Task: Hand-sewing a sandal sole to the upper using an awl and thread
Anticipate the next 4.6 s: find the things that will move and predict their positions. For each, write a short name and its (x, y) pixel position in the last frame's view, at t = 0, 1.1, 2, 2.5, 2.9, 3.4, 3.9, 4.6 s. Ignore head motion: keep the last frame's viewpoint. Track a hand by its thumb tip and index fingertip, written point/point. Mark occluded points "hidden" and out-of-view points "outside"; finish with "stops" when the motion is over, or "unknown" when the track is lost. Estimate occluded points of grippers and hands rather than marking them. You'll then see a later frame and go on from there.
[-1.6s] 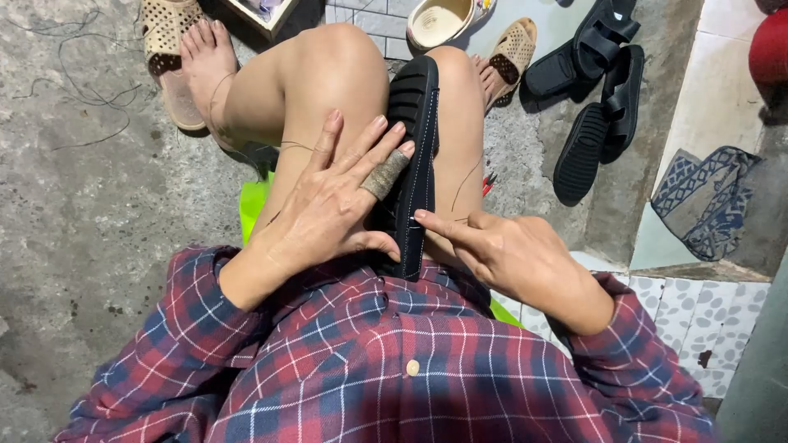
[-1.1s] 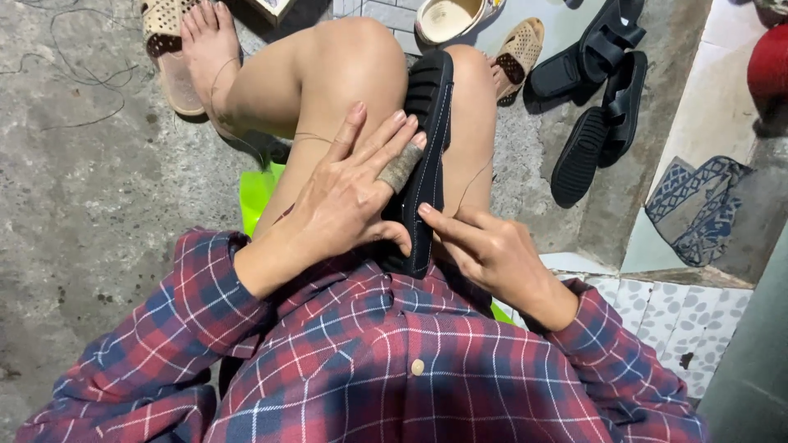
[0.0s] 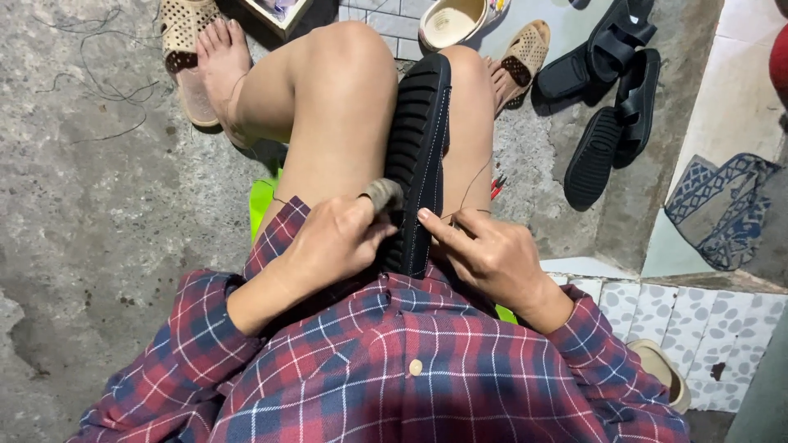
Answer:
black sandal with white stitching: (417, 164) (431, 153) (424, 165) (424, 165) (424, 165) (424, 165) (420, 168) (418, 170)
wooden-handled awl: (443, 221) (460, 231) (462, 236) (463, 238) (459, 220) (448, 223) (442, 220) (442, 217)
dark sewing thread: (468, 191) (461, 208) (457, 222) (427, 233) (423, 223) (466, 205) stops
left hand: (396, 233)/(378, 227) (422, 220)/(409, 226) (366, 241)/(363, 248) (423, 62)/(419, 120) outside/(440, 22) (384, 183)/(401, 97) (410, 251)/(420, 129) (416, 248)/(396, 173)
right hand: (438, 239)/(418, 214) (468, 245)/(458, 238) (673, 296)/(695, 271) (439, 254)/(439, 249) (434, 229)/(436, 230) (465, 247)/(437, 208) (456, 242)/(432, 206) (440, 237)/(421, 209)

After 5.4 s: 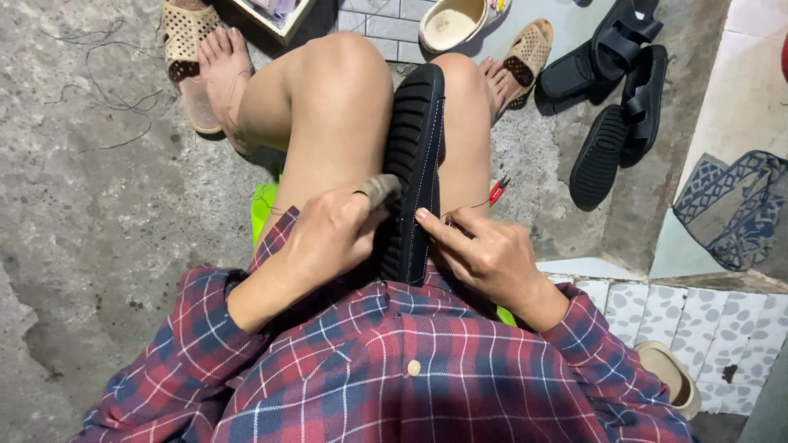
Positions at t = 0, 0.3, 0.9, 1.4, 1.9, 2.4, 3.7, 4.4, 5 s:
wooden-handled awl: (441, 221) (439, 224) (466, 237) (447, 233) (451, 236) (457, 239) (443, 216) stops
dark sewing thread: (400, 218) (399, 217) (440, 211) (440, 208) (451, 227) (422, 220) (422, 210) (422, 210) (394, 196)
left hand: (387, 219)/(377, 216) (395, 225)/(370, 219) (383, 215)/(406, 176) (400, 232)/(390, 241) (369, 230)/(323, 234) (378, 147)/(397, 173) (397, 228)/(403, 122) (408, 236)/(365, 198) (368, 216)/(379, 192)
right hand: (438, 235)/(414, 214) (455, 242)/(423, 215) (486, 253)/(462, 239) (456, 241)/(451, 241) (714, 332)/(716, 346) (439, 241)/(438, 223) (458, 238)/(430, 200) (439, 244)/(418, 200) (436, 232)/(420, 201)

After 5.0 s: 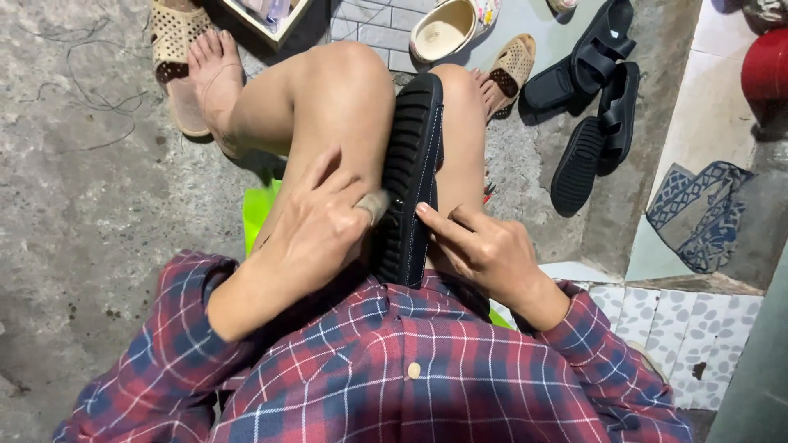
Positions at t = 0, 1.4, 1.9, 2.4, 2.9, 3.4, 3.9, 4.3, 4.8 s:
black sandal with white stitching: (410, 180) (420, 170) (423, 168) (419, 171) (417, 185) (417, 185) (417, 185) (417, 185) (411, 183)
wooden-handled awl: (441, 218) (465, 241) (459, 225) (439, 239) (510, 240) (455, 235) (456, 216) (442, 213) (435, 212)
dark sewing thread: (396, 201) (429, 219) (436, 213) (431, 214) (427, 220) (453, 182) (461, 165) stops
left hand: (372, 221)/(383, 197) (415, 225)/(419, 196) (423, 222)/(402, 233) (397, 249)/(388, 239) (379, 213)/(393, 197) (436, 75)/(428, 118) (412, 25)/(396, 66) (388, 188)/(384, 104) (406, 248)/(412, 125)
right hand: (437, 236)/(422, 205) (479, 255)/(453, 236) (464, 240)/(458, 232) (452, 249)/(435, 242) (485, 251)/(496, 210) (431, 251)/(428, 244) (437, 223)/(434, 208) (455, 236)/(430, 201) (451, 233)/(424, 200)

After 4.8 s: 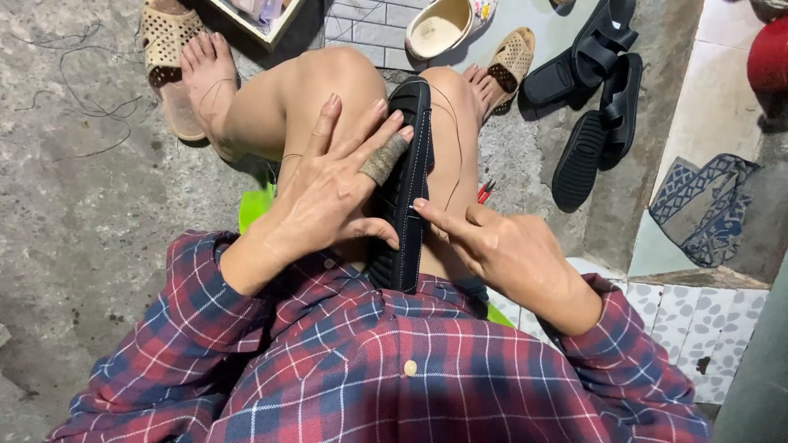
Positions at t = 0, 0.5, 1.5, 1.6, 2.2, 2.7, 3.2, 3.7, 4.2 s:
black sandal with white stitching: (404, 185) (404, 185) (409, 194) (409, 190) (410, 185) (413, 173) (422, 171) (414, 183) (414, 183)
wooden-handled awl: (431, 213) (431, 213) (439, 224) (437, 220) (464, 252) (454, 234) (449, 234) (473, 260) (470, 231)
dark sewing thread: (458, 166) (458, 166) (464, 173) (463, 174) (444, 209) (447, 196) (451, 197) (431, 220) (424, 214)
left hand: (402, 249)/(405, 126) (407, 244)/(388, 161) (384, 221)/(372, 210) (383, 230)/(387, 201) (360, 176)/(341, 182) (412, 228)/(415, 219) (420, 227)/(401, 237) (393, 237)/(395, 217) (364, 200)/(391, 185)
right hand: (448, 234)/(420, 201) (430, 228)/(414, 202) (435, 239)/(412, 218) (438, 240)/(413, 217) (479, 266)/(459, 246) (464, 244)/(450, 234) (457, 241)/(446, 236) (482, 263)/(468, 262) (444, 236)/(453, 193)

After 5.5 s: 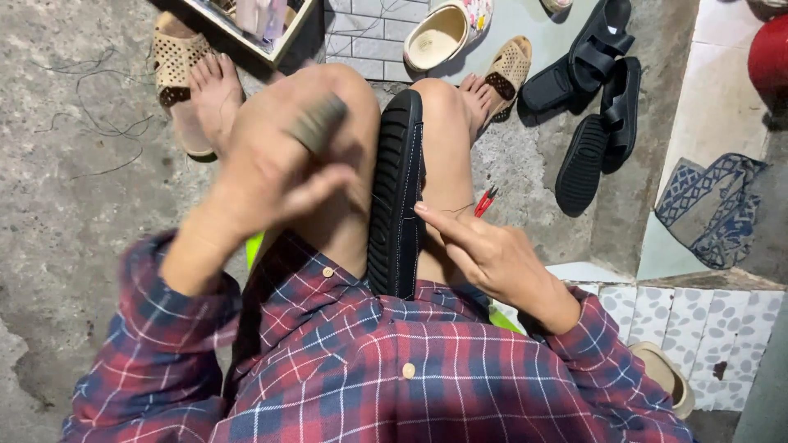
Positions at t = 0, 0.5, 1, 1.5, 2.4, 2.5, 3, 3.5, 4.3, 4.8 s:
black sandal with white stitching: (395, 193) (396, 194) (396, 200) (390, 196) (397, 203) (396, 202) (402, 191) (407, 178) (404, 189) (404, 189)
wooden-handled awl: (433, 218) (429, 217) (425, 222) (427, 218) (432, 226) (428, 223) (459, 253) (460, 234) (457, 237) (456, 239)
dark sewing thread: (449, 212) (449, 212) (449, 212) (392, 210) (286, 206) (386, 214) (432, 217) (443, 212) (418, 218) (420, 220)
left hand: (348, 157)/(344, 104) (391, 246)/(382, 158) (400, 250)/(373, 184) (382, 236)/(370, 179) (393, 228)/(368, 223) (381, 231)/(369, 218) (356, 178)/(366, 158) (424, 221)/(410, 229) (379, 227)/(369, 211) (367, 149)/(377, 171)
right hand: (454, 244)/(423, 207) (449, 239)/(417, 207) (441, 244)/(411, 215) (424, 239)/(405, 209) (430, 246)/(403, 218) (433, 241)/(403, 217) (485, 273)/(464, 246) (462, 246)/(450, 233) (680, 313)/(693, 316) (437, 239)/(436, 224)

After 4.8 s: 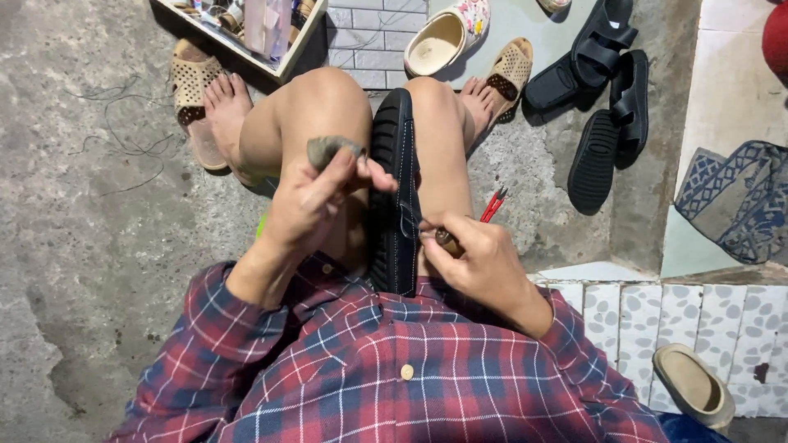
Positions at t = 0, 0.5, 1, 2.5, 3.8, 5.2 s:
black sandal with white stitching: (394, 191) (394, 191) (394, 191) (421, 206) (429, 196) (426, 181)
wooden-handled awl: (447, 239) (451, 213) (463, 194) (452, 190) (475, 205) (519, 247)
dark sewing thread: (410, 221) (405, 219) (354, 158) hidden hidden (452, 222)
left hand: (350, 154)/(362, 174) outside/(368, 1) (234, 39)/(241, 58) (417, 242)/(405, 191) (438, 294)/(406, 202) (418, 254)/(385, 253)
right hand: (428, 239)/(427, 224) (424, 232)/(419, 229) (435, 200)/(435, 168) (425, 193)/(432, 198) (446, 213)/(453, 214) (505, 264)/(499, 244)

